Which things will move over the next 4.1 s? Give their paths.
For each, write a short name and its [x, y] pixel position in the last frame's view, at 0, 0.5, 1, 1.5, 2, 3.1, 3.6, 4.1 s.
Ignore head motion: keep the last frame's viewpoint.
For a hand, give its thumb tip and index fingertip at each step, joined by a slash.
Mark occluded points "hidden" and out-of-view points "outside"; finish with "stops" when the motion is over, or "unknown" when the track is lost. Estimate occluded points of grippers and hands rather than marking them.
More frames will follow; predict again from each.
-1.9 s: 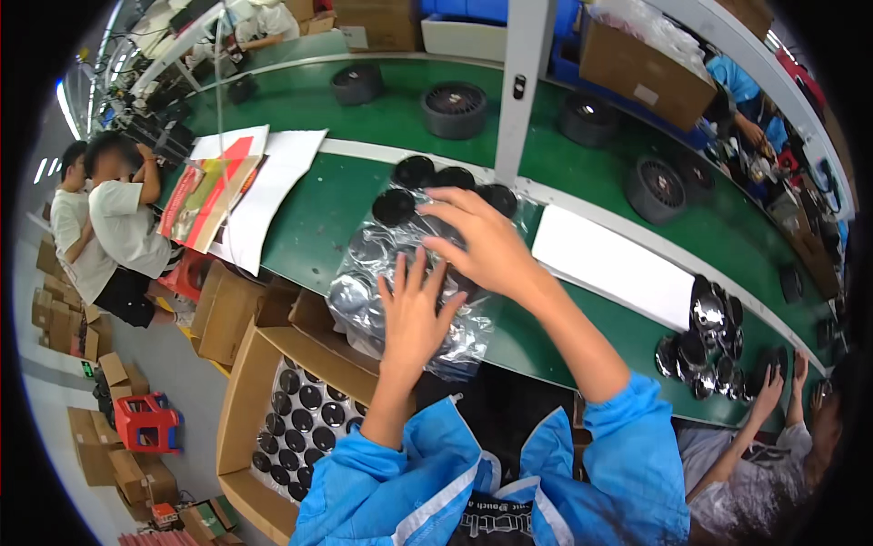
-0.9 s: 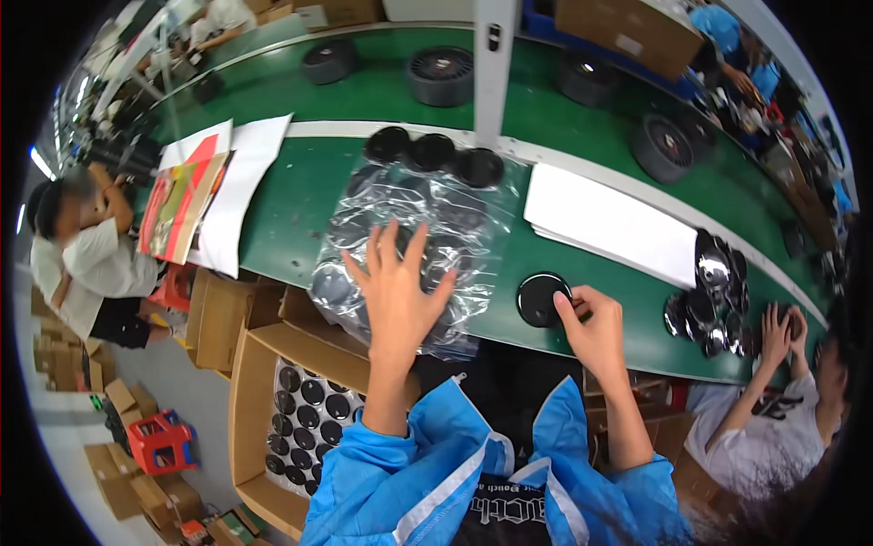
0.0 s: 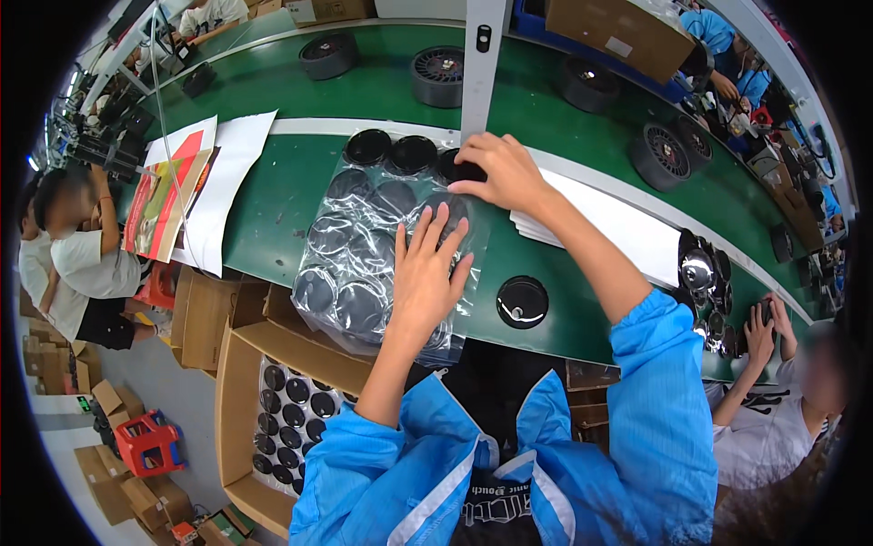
glossy black disc: [461, 168] [484, 133] [574, 302] [577, 311] stops
white sticker backing sheet: [607, 225] [607, 225] [607, 225] [607, 225] [603, 222] [511, 392] [525, 382] [523, 381]
left hand: [466, 255]/[460, 221] [466, 256]/[460, 222] [465, 247]/[454, 208] [562, 338]/[581, 289] [561, 348]/[577, 304] [532, 354]/[532, 357] [541, 365]/[537, 372] [511, 341]/[509, 340]
right hand: [452, 190]/[459, 165] [502, 115]/[508, 117] [600, 290]/[603, 292] [570, 244]/[573, 235] [576, 245]/[580, 237] [559, 375]/[553, 353] [563, 393]/[561, 372] [614, 374]/[618, 370]

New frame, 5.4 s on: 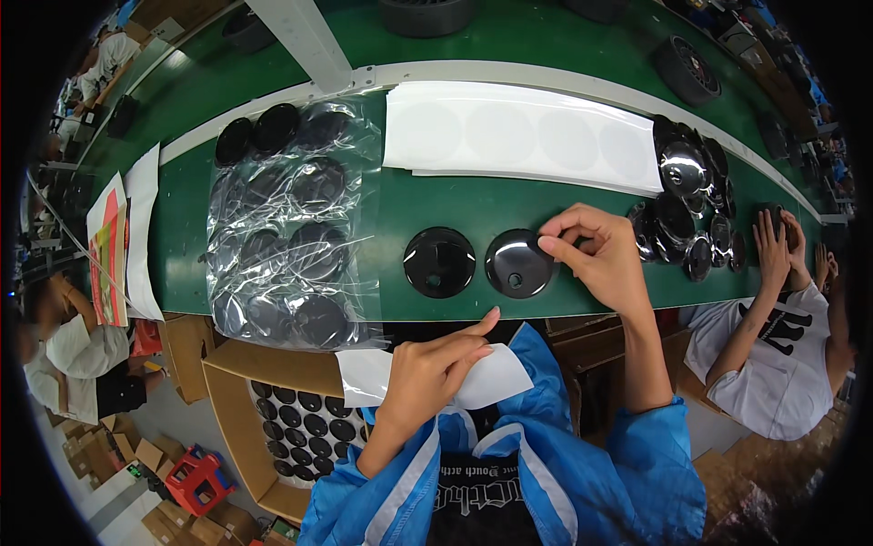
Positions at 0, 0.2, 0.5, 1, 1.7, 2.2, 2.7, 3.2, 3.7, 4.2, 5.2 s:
glossy black disc: [439, 262] [439, 262] [439, 262] [439, 262] [439, 262] [439, 262] [439, 262] [439, 262] [434, 255] [690, 206] hidden
glossy black disc: [518, 263] [518, 263] [518, 263] [518, 263] [518, 263] [518, 263] [518, 263] [518, 263] [449, 243] [691, 192] hidden
clear plastic sheet of black discs: [291, 229] [291, 229] [291, 229] [291, 229] [291, 229] [291, 229] [291, 229] [291, 229] [291, 229] [291, 229] [272, 232]
white sticker backing sheet: [443, 375] [463, 375] [520, 334] [441, 397] [460, 379] [460, 377] [462, 378] [462, 378] [467, 375] [446, 402] [357, 369]
clear round protective film: hidden hidden hidden hidden [456, 279] [451, 262] [448, 262] [443, 259] hidden hidden hidden
left hand: [489, 350]/[488, 332] [487, 345]/[483, 334] [483, 353]/[479, 347] [460, 395]/[463, 380] [462, 361]/[455, 355] [463, 362]/[457, 353] [462, 361]/[461, 350] [463, 359]/[458, 352] [461, 355]/[456, 347] [428, 360]/[436, 359] [339, 315]/[336, 321]
right hand: [547, 241]/[549, 229] [557, 301]/[559, 261] [561, 328]/[576, 283] [485, 393]/[471, 376] [485, 248]/[482, 241] [476, 235]/[472, 228] [472, 235]/[473, 232] [508, 264]/[499, 219] [447, 276]/[430, 218] [672, 194]/[686, 169] [261, 138]/[263, 124]

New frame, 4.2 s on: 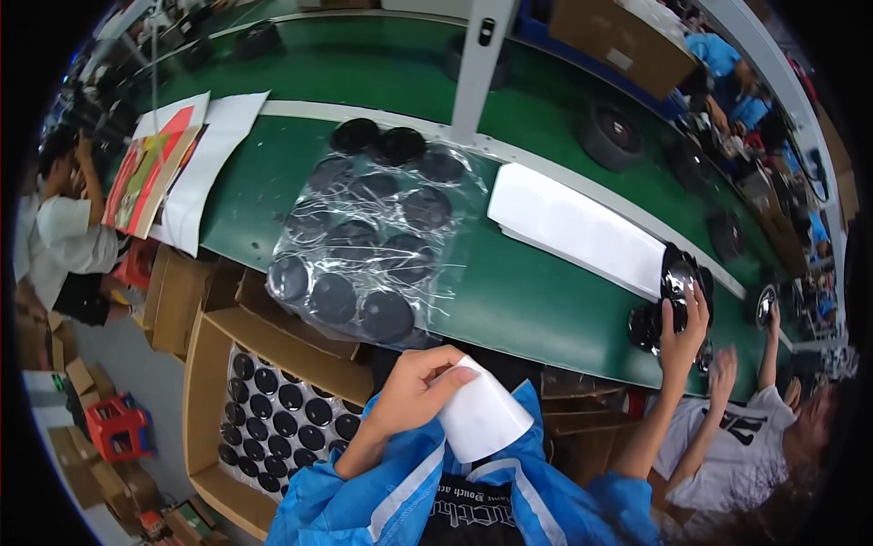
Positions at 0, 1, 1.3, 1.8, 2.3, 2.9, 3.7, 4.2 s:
glossy black disc: [398, 146] [378, 142] [361, 118] [365, 150] [504, 299] stops
glossy black disc: [355, 135] [355, 135] [355, 135] [355, 135] [355, 135] [355, 135] [356, 59] [564, 315]
clear plastic sheet of black discs: [371, 235] [357, 228] [348, 229] [367, 235] stops
white sticker backing sheet: [480, 412] [396, 372] [394, 366] [391, 372] [382, 431] [380, 373] [395, 382] [407, 409]
left hand: [469, 376]/[475, 378] [391, 321]/[382, 327] [385, 318]/[379, 326] [386, 323]/[383, 326] [355, 388]/[364, 386] [371, 338]/[360, 339] [381, 347]/[378, 348] [367, 366]/[379, 367]
right hand: [666, 299]/[680, 282] [371, 143]/[373, 132] [365, 105]/[369, 104] [354, 112]/[355, 113] [486, 326]/[501, 274] [378, 219]/[386, 163] [373, 32]/[377, 39] [562, 308]/[567, 294]

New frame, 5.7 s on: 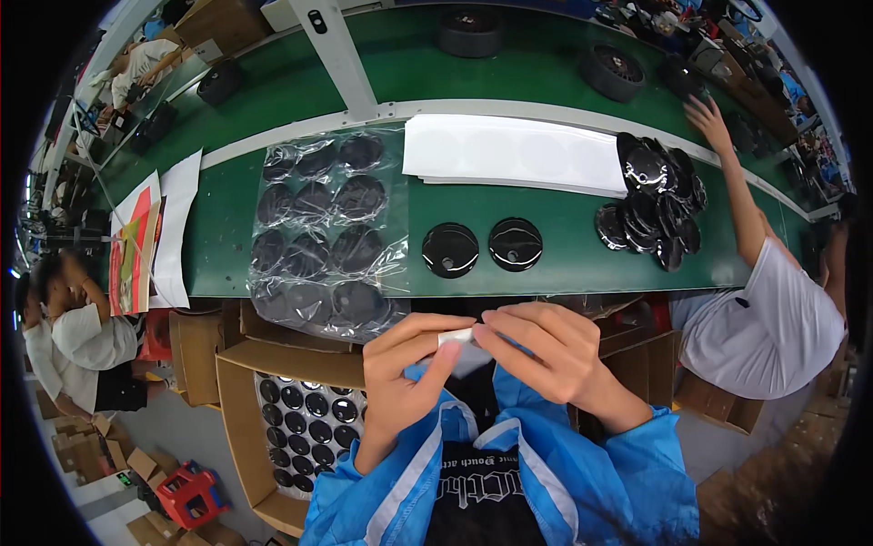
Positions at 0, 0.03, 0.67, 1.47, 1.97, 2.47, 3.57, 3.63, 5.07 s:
white sticker backing sheet: [461, 348] [465, 350] [483, 339] [489, 343] [493, 346] [501, 326] [479, 347] [481, 347] [473, 364]
left hand: [464, 347]/[465, 337] [465, 342]/[467, 335] [490, 325]/[476, 323] unknown
right hand: [495, 351]/[482, 329] [497, 349]/[484, 329] [546, 236]/[543, 232] [541, 236]/[537, 230] [560, 272]/[566, 238] [531, 330]/[556, 280] [488, 241]/[492, 240] [485, 239]/[489, 239] [520, 260]/[508, 221]

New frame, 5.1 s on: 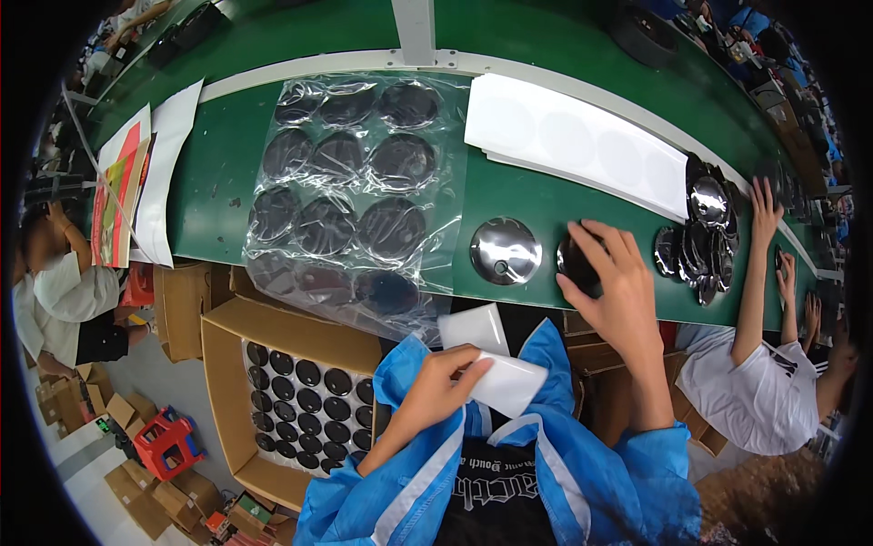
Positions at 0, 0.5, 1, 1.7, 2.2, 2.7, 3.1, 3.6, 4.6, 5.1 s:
glossy black disc: [506, 251] [506, 251] [493, 248] [708, 233] hidden hidden hidden hidden hidden hidden
glossy black disc: [581, 259] [519, 239] [526, 229] [709, 224] hidden hidden hidden hidden hidden hidden
clear plastic sheet of black discs: [352, 198] [352, 198] [352, 198] [352, 198] [359, 206] [319, 252] [248, 184] [343, 183] [355, 185] [349, 199]
white sticker backing sheet: [494, 366] [450, 344] [383, 333] [285, 296] hidden hidden hidden [316, 307] hidden hidden
glossy black disc: hidden hidden hidden hidden hidden hidden [314, 346] [389, 302] [516, 228] [499, 242]
glossy black disc: hidden hidden hidden hidden hidden hidden [269, 315] [298, 305] [345, 289] [335, 313]
left hand: [488, 368]/[489, 366] [410, 333]/[419, 336] [329, 303]/[340, 302] [224, 265]/[222, 263] [278, 271]/[281, 261] [271, 336]/[252, 318] [325, 353]/[321, 338] [396, 331]/[376, 306] [327, 308]/[347, 281] [305, 333]/[318, 306]
right hand: [573, 269]/[572, 226] [515, 263]/[518, 212] [508, 265]/[509, 190] [691, 231]/[719, 204] [468, 166]/[449, 126] [301, 107]/[287, 108] outside [407, 118]/[398, 95] [526, 245]/[544, 229] [472, 262]/[520, 200]

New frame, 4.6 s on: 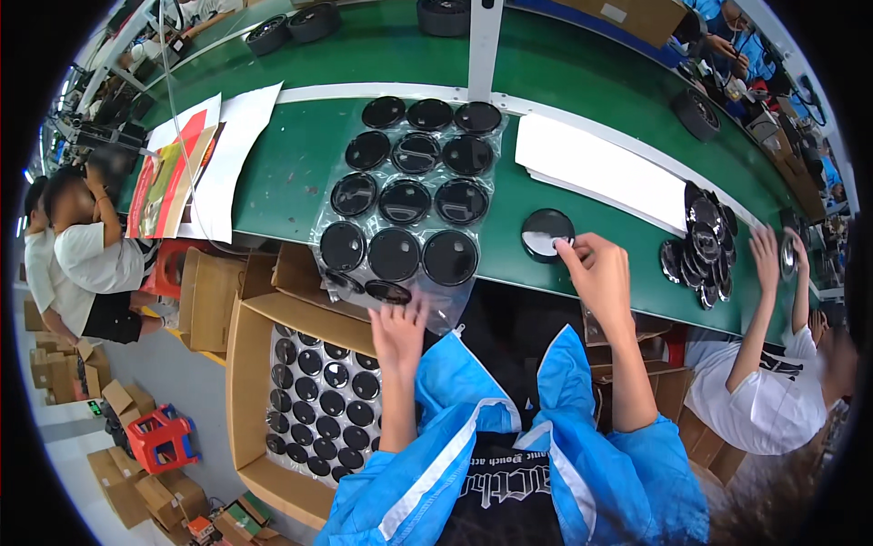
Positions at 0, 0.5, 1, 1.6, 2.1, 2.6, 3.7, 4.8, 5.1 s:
white sticker backing sheet: [603, 169] [603, 169] [603, 169] [603, 169] [603, 169] [615, 174] [592, 316] [560, 336] [564, 337]
glossy black disc: [389, 291] [380, 309] [392, 255] [592, 255] stops
left hand: [371, 305]/[391, 285] [349, 323]/[364, 302] [362, 306]/[375, 299] [529, 259]/[527, 216] [549, 278]/[551, 226] [580, 285]/[589, 239] [586, 279]/[581, 295] [574, 310]/[581, 310] [568, 312]/[571, 311]
right hand: [554, 250]/[568, 241] [512, 260]/[551, 211] [438, 256]/[443, 244] [580, 259]/[607, 224] [591, 197]/[590, 183] [597, 193]/[595, 187] [619, 300]/[617, 275] [592, 320]/[590, 304] [596, 331]/[595, 314]

